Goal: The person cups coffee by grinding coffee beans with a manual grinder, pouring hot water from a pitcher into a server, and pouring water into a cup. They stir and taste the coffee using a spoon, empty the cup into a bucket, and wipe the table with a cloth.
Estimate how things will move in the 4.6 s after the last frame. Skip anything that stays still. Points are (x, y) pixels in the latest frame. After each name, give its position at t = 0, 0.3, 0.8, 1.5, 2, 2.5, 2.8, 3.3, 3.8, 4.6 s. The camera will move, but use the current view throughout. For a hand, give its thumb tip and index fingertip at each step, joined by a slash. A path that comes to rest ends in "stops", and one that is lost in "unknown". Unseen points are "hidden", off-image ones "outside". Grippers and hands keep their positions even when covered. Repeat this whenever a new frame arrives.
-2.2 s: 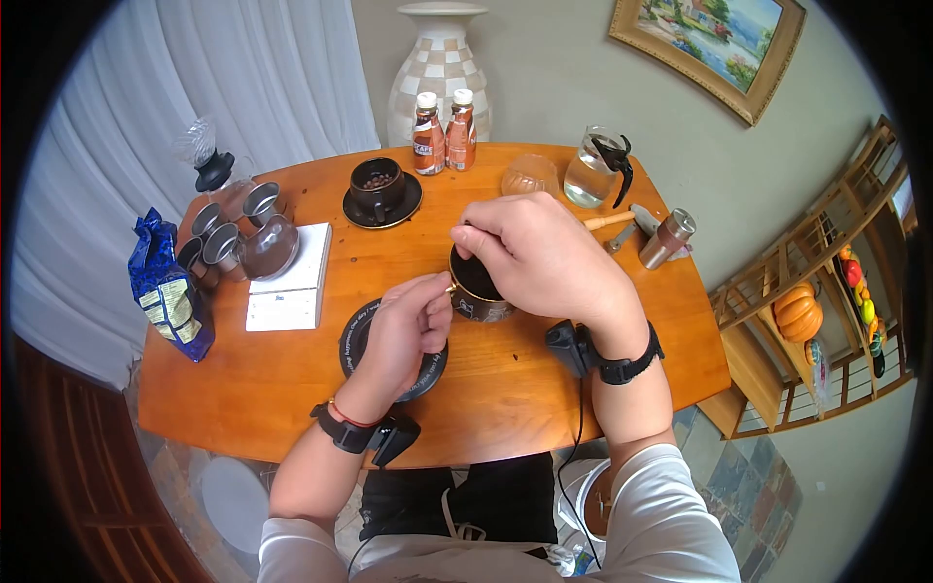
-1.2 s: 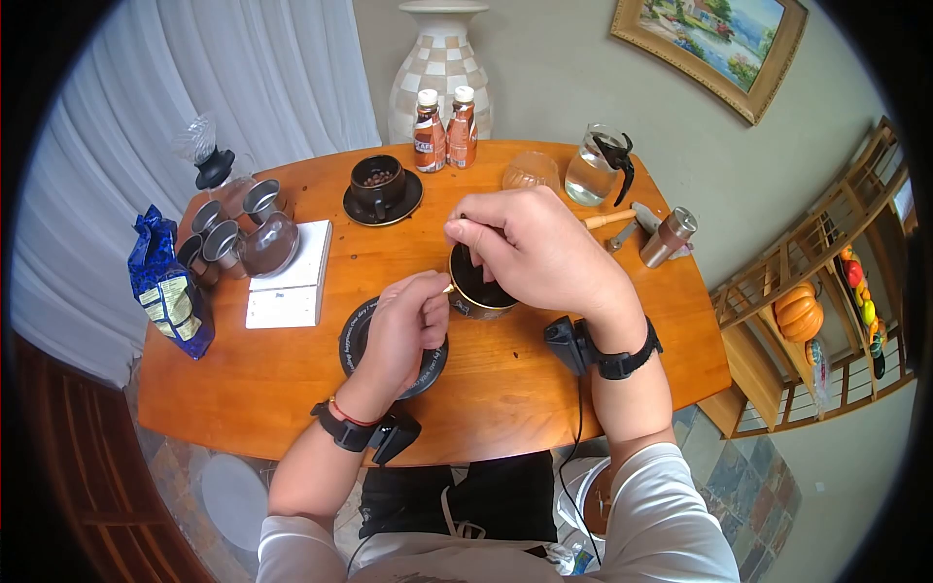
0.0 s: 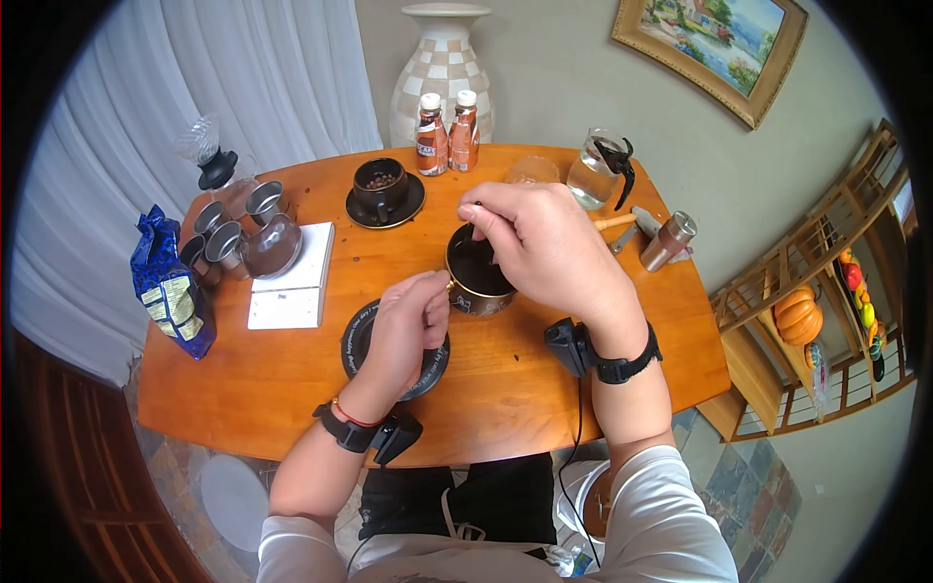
black cup with gold rim and handle: (478, 273) (478, 272) (472, 273) (442, 237) (433, 230) (424, 226) (425, 235) (425, 249) (432, 246) (438, 242)
gold spoon with black handle: (475, 236) (475, 244) (473, 257) (459, 236) (447, 232) (430, 223) (420, 231) hidden hidden (437, 217)
left hand: (440, 272)/(426, 303) (439, 271)/(426, 303) (430, 265)/(421, 297) (399, 255)/(397, 293) (410, 268)/(403, 285) (417, 276)/(410, 284) (424, 283)/(418, 290) stops
right hand: (471, 211)/(472, 214) (484, 212)/(490, 212) (474, 235)/(468, 235) (493, 243)/(485, 233) (481, 234)/(479, 228) (458, 219)/(454, 216) (432, 227)/(436, 220) (419, 231)/(430, 224) (434, 220)/(447, 227) (447, 205)/(442, 207)

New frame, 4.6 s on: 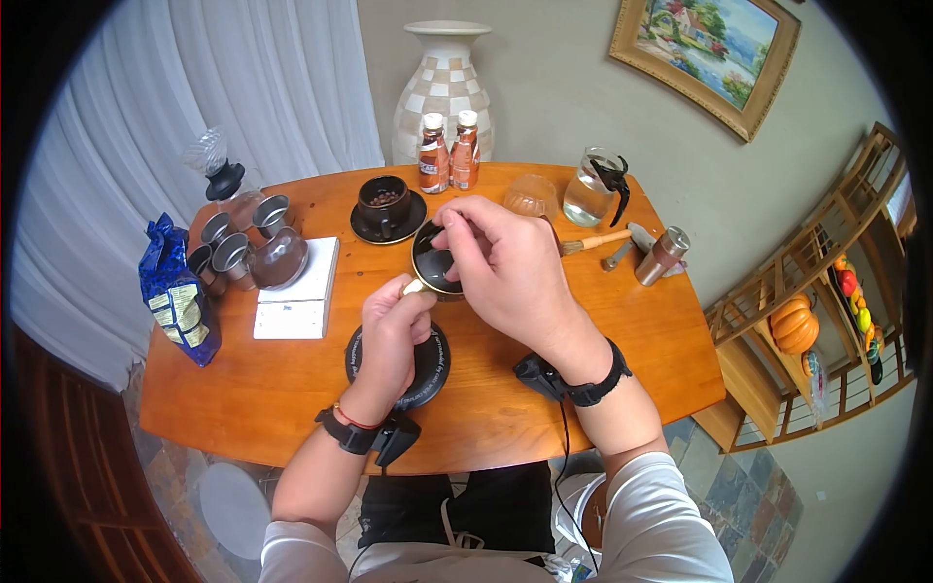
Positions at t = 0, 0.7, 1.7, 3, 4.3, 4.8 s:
black cup with gold rim and handle: (440, 258) (448, 260) (459, 268) (470, 268) (444, 255) (446, 256)
gold spoon with black handle: (440, 235) (444, 234) hidden (488, 234) (466, 220) (476, 213)
right hand: (450, 223)/(444, 225) (455, 224)/(453, 229) (478, 220)/(492, 232) (494, 204)/(494, 210) (504, 174)/(490, 198) (493, 177)/(483, 194)

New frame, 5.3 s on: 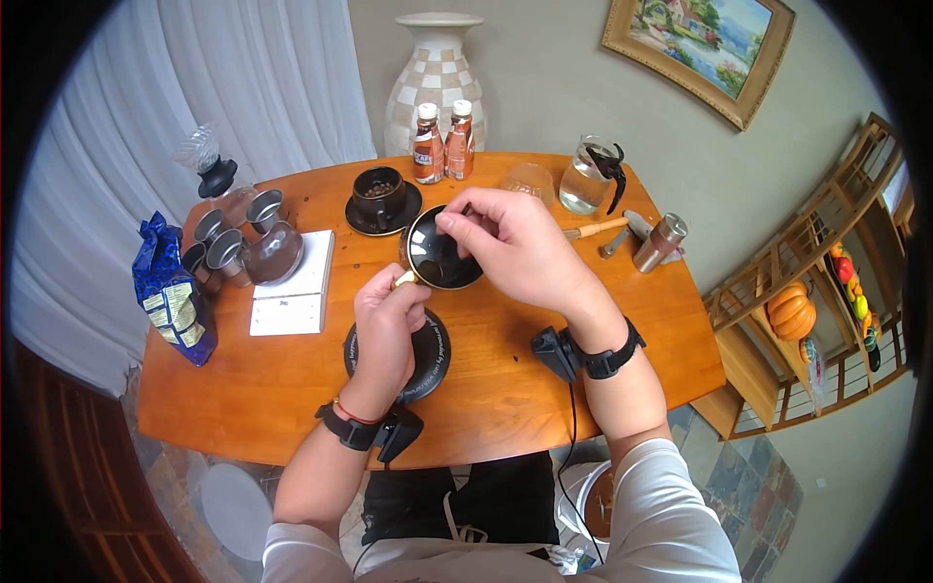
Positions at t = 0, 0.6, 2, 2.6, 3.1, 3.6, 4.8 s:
black cup with gold rim and handle: (443, 248) (437, 242) (434, 241) (427, 237) (463, 241) (491, 251) (487, 260)
gold spoon with black handle: (450, 229) (470, 214) (465, 201) (457, 212) (468, 232) (512, 213) (512, 244)
left hand: (423, 288)/(409, 292) (415, 284)/(401, 289) (411, 281)/(396, 288) (406, 262)/(402, 280) (431, 264)/(426, 286) (451, 277)/(447, 305) (446, 273)/(439, 303)
right hand: (447, 220)/(448, 232) (475, 188)/(477, 203) (483, 163)/(472, 189) (470, 188)/(472, 204) (483, 214)/(481, 223) (524, 198)/(524, 198) (521, 231)/(522, 236)

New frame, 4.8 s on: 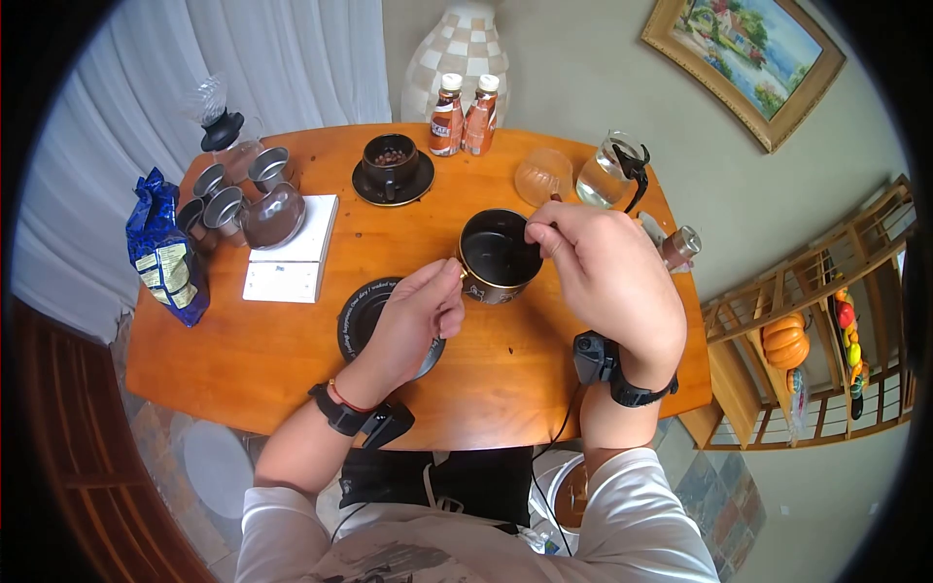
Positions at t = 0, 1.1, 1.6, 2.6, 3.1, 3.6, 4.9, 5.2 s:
black cup with gold rim and handle: (499, 255) (495, 270) (498, 255) (462, 225) (466, 225) (468, 230) stops
gold spoon with black handle: (528, 246) hidden (537, 231) (495, 190) (514, 187) (500, 199) (504, 192) (509, 190)
left hand: (454, 263)/(443, 294) (465, 274)/(457, 302) (451, 272)/(446, 296) (418, 249)/(419, 277) (419, 247)/(418, 278) (425, 252)/(420, 282) stops
right hand: (541, 235)/(540, 238) (516, 252)/(511, 260) (548, 217)/(543, 222) (543, 152)/(517, 171) (542, 147)/(527, 179) (528, 173)/(519, 181) (547, 145)/(527, 173) (535, 147)/(520, 178)

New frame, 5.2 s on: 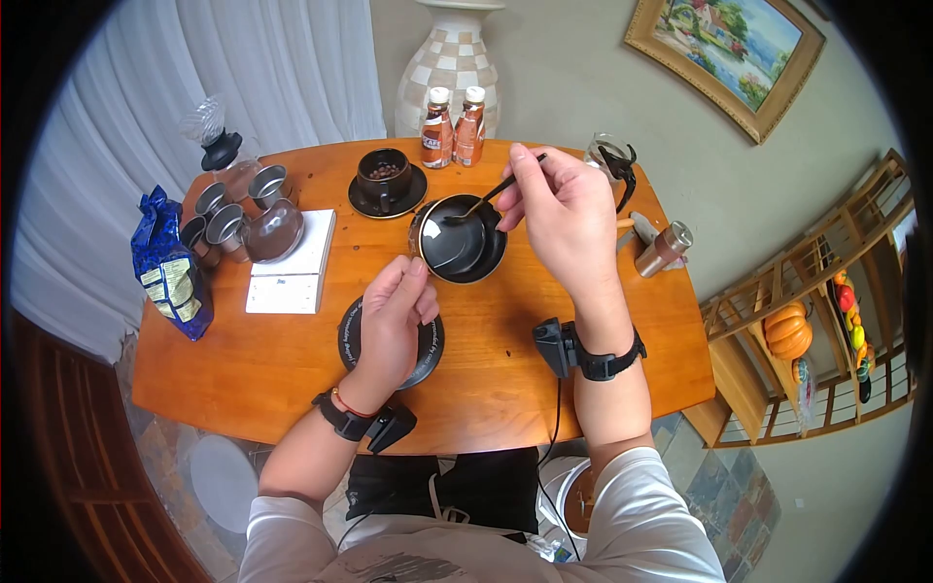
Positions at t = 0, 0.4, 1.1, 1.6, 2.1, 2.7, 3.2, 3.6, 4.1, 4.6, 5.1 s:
gold spoon with black handle: (493, 192) (485, 198) (479, 220) (494, 196) (501, 198) (475, 234) (481, 226) (475, 215) (485, 189) (488, 187) (472, 220)
right hand: (514, 150)/(503, 180) (502, 178)/(496, 187) (481, 195)/(478, 217) (529, 152)/(511, 178) (520, 160)/(511, 185) (488, 214)/(484, 220) (493, 201)/(496, 210) (496, 177)/(485, 199) (521, 149)/(503, 172) (507, 158)/(495, 170) (480, 206)/(471, 216)

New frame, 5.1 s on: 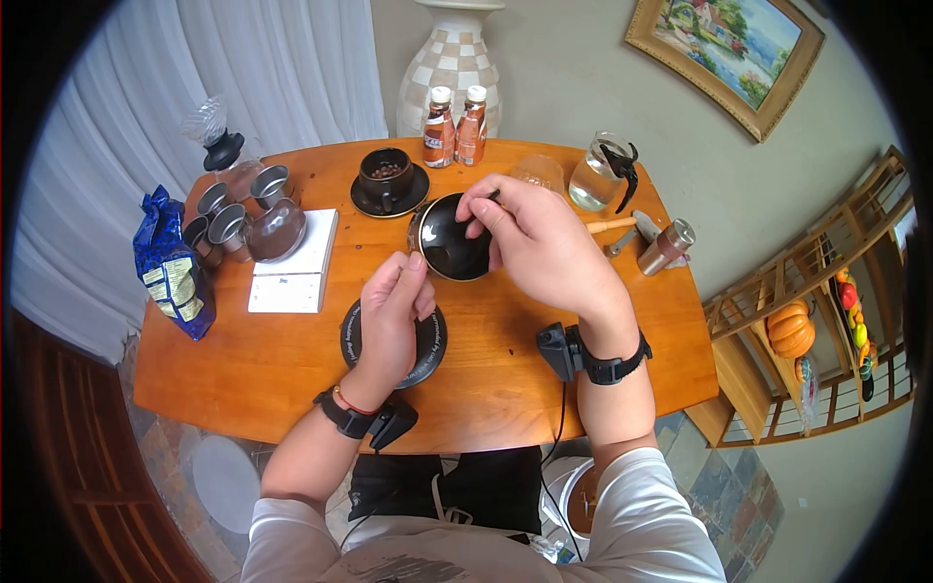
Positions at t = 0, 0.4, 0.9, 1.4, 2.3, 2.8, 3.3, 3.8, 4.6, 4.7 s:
gold spoon with black handle: (474, 217) (491, 208) (473, 221) (484, 200) (487, 210) (477, 224) (489, 198) (498, 196) (487, 225) (492, 210)
right hand: (482, 203)/(473, 214) (507, 188)/(499, 196) (480, 195)/(477, 217) (519, 159)/(502, 181) (504, 192)/(498, 199) (483, 199)/(477, 224) (523, 161)/(507, 180) (514, 154)/(504, 185) (498, 201)/(497, 211) (501, 191)/(499, 198)

